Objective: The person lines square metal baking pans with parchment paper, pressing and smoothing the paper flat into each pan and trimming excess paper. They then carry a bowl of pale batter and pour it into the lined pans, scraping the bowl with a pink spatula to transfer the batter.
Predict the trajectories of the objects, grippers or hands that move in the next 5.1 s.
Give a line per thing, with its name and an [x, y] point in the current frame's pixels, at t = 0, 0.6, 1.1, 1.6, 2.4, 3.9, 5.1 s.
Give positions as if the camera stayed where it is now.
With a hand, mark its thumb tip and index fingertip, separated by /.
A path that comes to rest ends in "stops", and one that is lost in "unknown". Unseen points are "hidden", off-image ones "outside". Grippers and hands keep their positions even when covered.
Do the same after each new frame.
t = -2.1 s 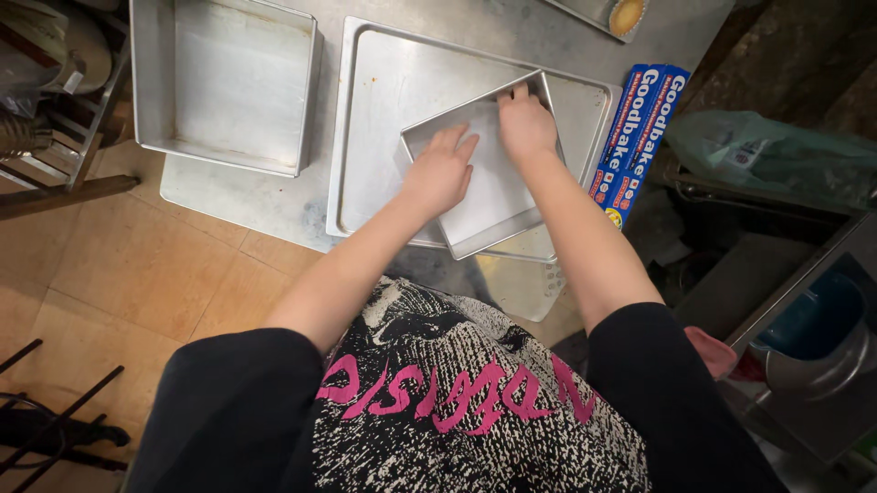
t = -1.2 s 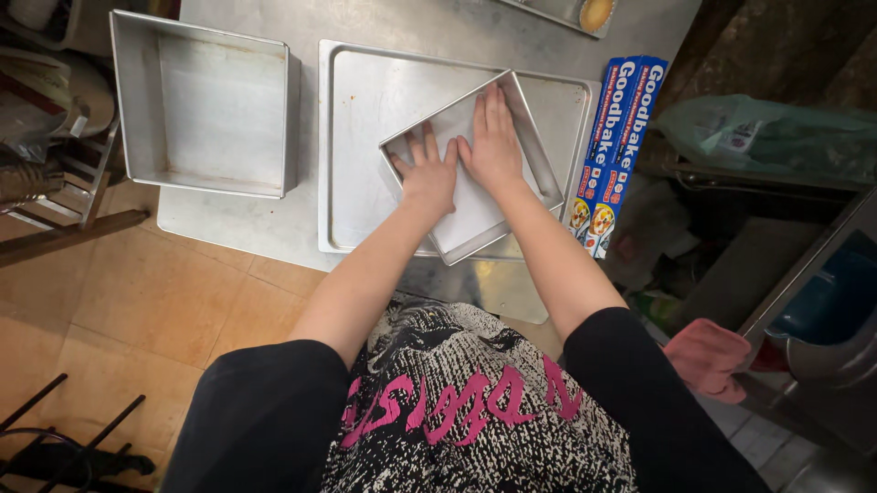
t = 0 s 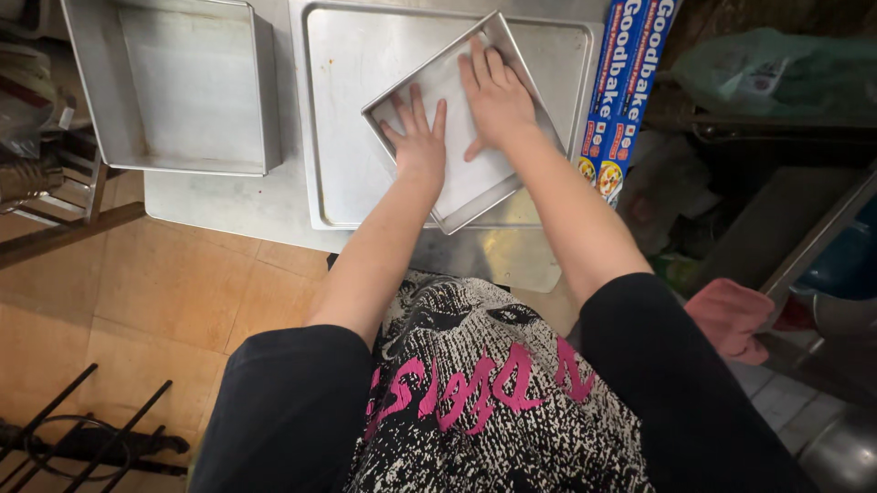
shallow square metal baking pan: [463, 125] [466, 132] [459, 132] [451, 139] [453, 141] [459, 136] [463, 133]
left hand: [432, 150]/[444, 76] [439, 197]/[446, 112] [441, 193]/[449, 129] [424, 152]/[424, 98] [426, 129]/[414, 72] [452, 96]/[451, 86] [427, 97]/[437, 92]
right hand: [475, 161]/[463, 55] [482, 128]/[453, 74] [504, 183]/[447, 110] [482, 171]/[446, 97] [461, 87]/[444, 56] [487, 101]/[479, 72] [488, 77]/[473, 77]

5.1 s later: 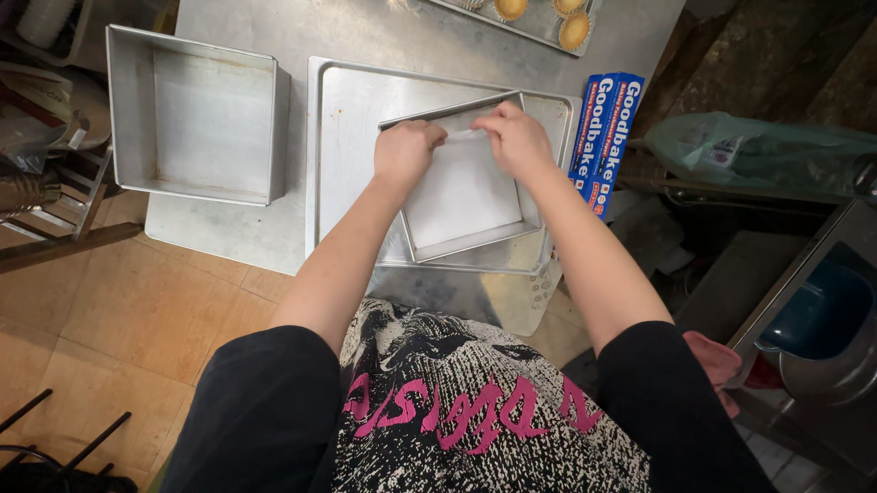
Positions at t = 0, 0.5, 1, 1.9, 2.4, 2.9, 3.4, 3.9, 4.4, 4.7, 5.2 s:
left hand: [433, 141]/[442, 138] [440, 139]/[438, 140] [436, 135]/[433, 135] [452, 162]/[452, 120] [446, 196]/[457, 127] [429, 197]/[440, 145] [449, 221]/[449, 158] [438, 210]/[449, 163] [438, 186]/[443, 148] [440, 227]/[450, 153] [446, 227]/[450, 139]
right hand: [488, 129]/[474, 128] [479, 136]/[478, 129] [484, 121]/[484, 119] [455, 140]/[471, 95] [454, 146]/[487, 88] [485, 203]/[472, 109] [491, 224]/[455, 152] [492, 184]/[459, 150] [477, 203]/[457, 147] [460, 174]/[459, 119] [464, 207]/[456, 124]

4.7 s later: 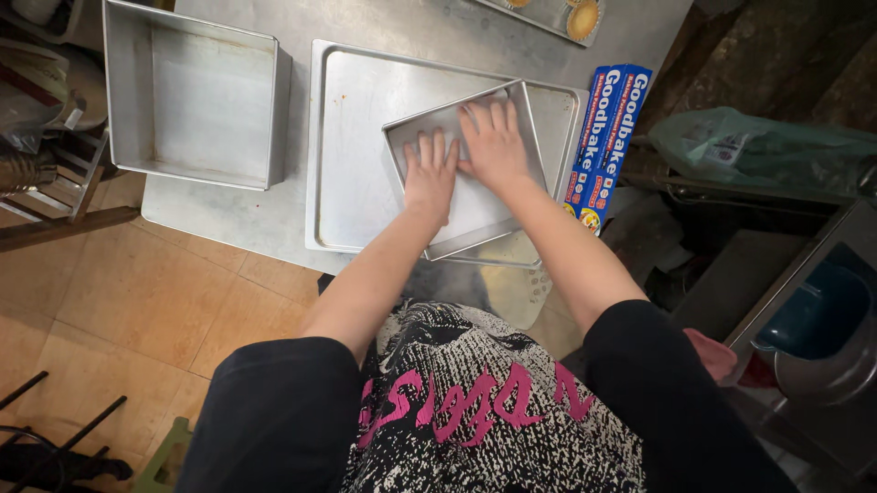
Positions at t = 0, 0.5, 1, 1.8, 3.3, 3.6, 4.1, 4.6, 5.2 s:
square white parchment liner: [465, 178] [464, 182] [462, 179] [464, 185] [455, 185] [452, 189] [452, 188] [450, 189] [462, 188]
left hand: [439, 216]/[451, 141] [445, 216]/[452, 127] [436, 211]/[450, 145] [441, 207]/[457, 156] [452, 171]/[460, 148] [445, 160]/[462, 120] [445, 182]/[470, 153] [446, 193]/[488, 133] [454, 195]/[475, 158]
right hand: [460, 163]/[462, 106] [464, 197]/[458, 111] [505, 211]/[456, 128] [510, 197]/[468, 164] [504, 212]/[524, 201] [471, 247]/[482, 238] [448, 222]/[469, 207] [423, 220]/[471, 179] [443, 204]/[472, 173]

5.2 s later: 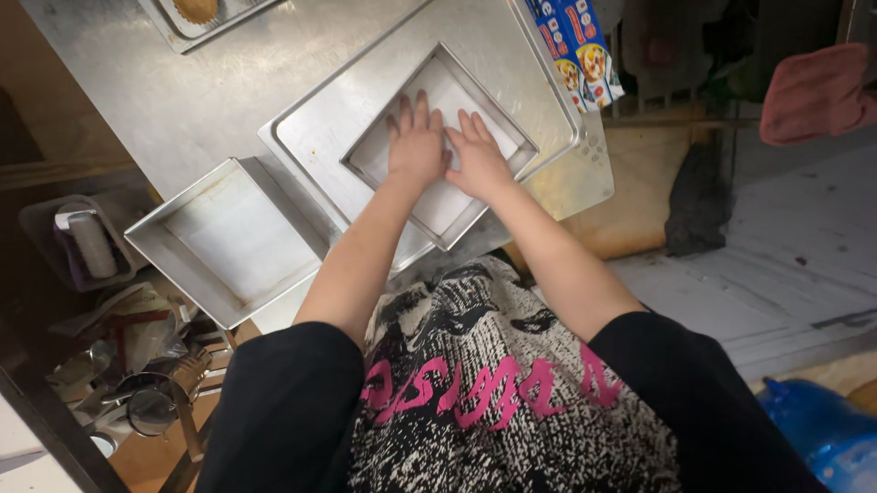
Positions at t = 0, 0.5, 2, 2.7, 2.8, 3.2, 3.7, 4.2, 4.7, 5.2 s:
square white parchment liner: [443, 152] [417, 127] stops
blue Goodbake parchment box: [570, 27] outside [365, 181] [391, 150] [392, 140] [387, 105] [368, 131] [333, 147] [349, 134] [374, 147]
long curled parchment sheet: hidden hidden hidden hidden hidden hidden [346, 195] [258, 220] [233, 197] [228, 185]
left hand: [446, 155]/[437, 108] [442, 169]/[430, 145] [392, 229]/[337, 199] [401, 203]/[369, 163] [405, 195]/[374, 154] [408, 151]/[376, 120] [311, 207]/[318, 207] [211, 247]/[220, 244] [214, 219]/[221, 221] [214, 219]/[221, 207]
right hand: [443, 171]/[444, 123] [519, 49]/outside [400, 227]/[388, 161] [415, 202]/[421, 136] [418, 190]/[424, 123] [420, 156]/[420, 94] [408, 149]/[394, 164] [359, 166]/[353, 162] [369, 155]/[364, 151] [410, 199]/[371, 159]

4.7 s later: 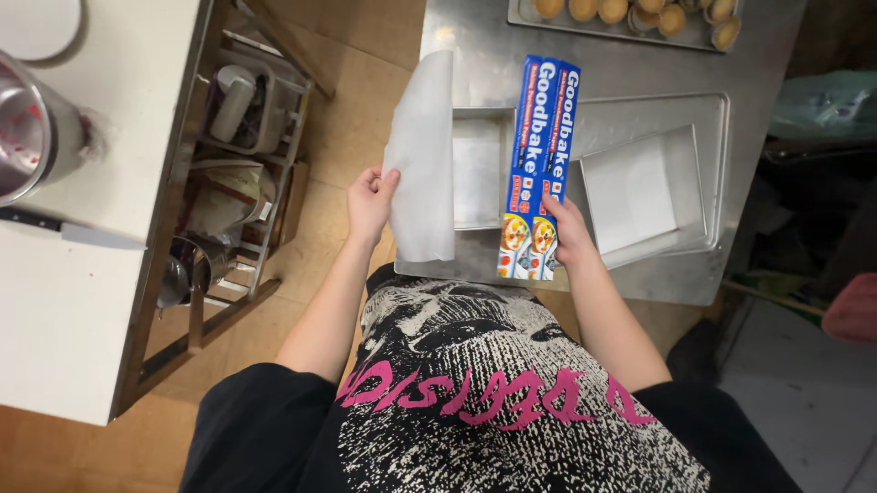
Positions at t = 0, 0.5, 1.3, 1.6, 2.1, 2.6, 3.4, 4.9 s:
blue Goodbake parchment box: [540, 168] [591, 190] [730, 173] [724, 144] [743, 139] stops
long curled parchment sheet: [422, 160] [457, 150] [573, 175] [556, 196] [556, 197] [489, 183] [458, 214] [450, 192]
left hand: [397, 167]/[395, 171] [429, 168]/[434, 162] [544, 194]/[547, 183] [531, 213]/[531, 202] [528, 219]/[530, 209] [453, 212]/[450, 210] [417, 189]/[411, 193] [401, 172]/[401, 168]
right hand: [545, 193]/[535, 187] [602, 244]/[564, 197] [706, 184]/[730, 168] [695, 153]/[729, 136] [689, 151]/[704, 130] [523, 194]/[522, 176] [507, 194]/[502, 182] [494, 146]/[491, 144]

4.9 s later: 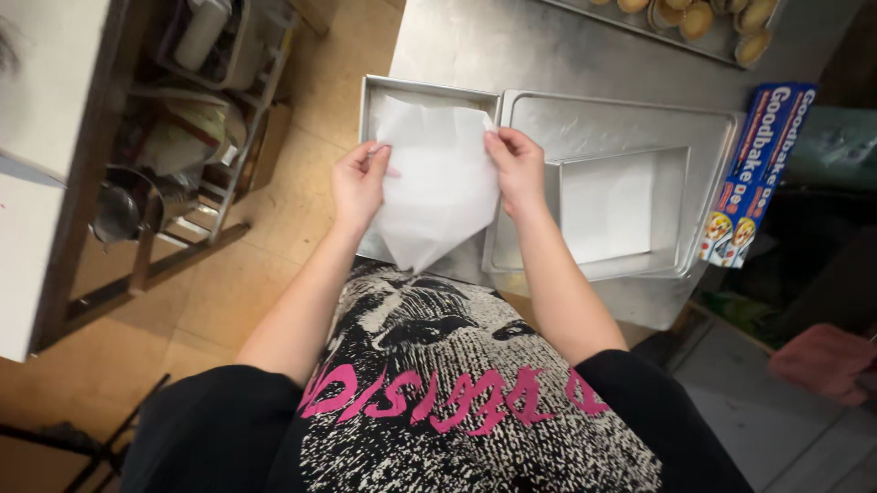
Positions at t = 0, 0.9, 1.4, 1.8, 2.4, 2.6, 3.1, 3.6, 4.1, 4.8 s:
long curled parchment sheet: [436, 178] [404, 171] [398, 175] [402, 175] [414, 170] [414, 164] [409, 184] [433, 171] [436, 159] [428, 176]
left hand: [385, 148]/[387, 143] [359, 138]/[367, 135] [350, 141]/[357, 136] [354, 142]/[359, 138] [368, 135]/[374, 132] [361, 120]/[367, 117] [384, 168]/[388, 163] [387, 156]/[388, 142] [401, 164]/[381, 133] [417, 164]/[420, 119]
right hand: [492, 135]/[489, 132] [487, 120]/[485, 114] [483, 122]/[483, 125] [481, 127]/[489, 110] [508, 123]/[501, 121] [474, 148]/[468, 140] [477, 176]/[465, 168] [489, 181]/[499, 165] [415, 164]/[437, 120] [410, 179]/[449, 119]

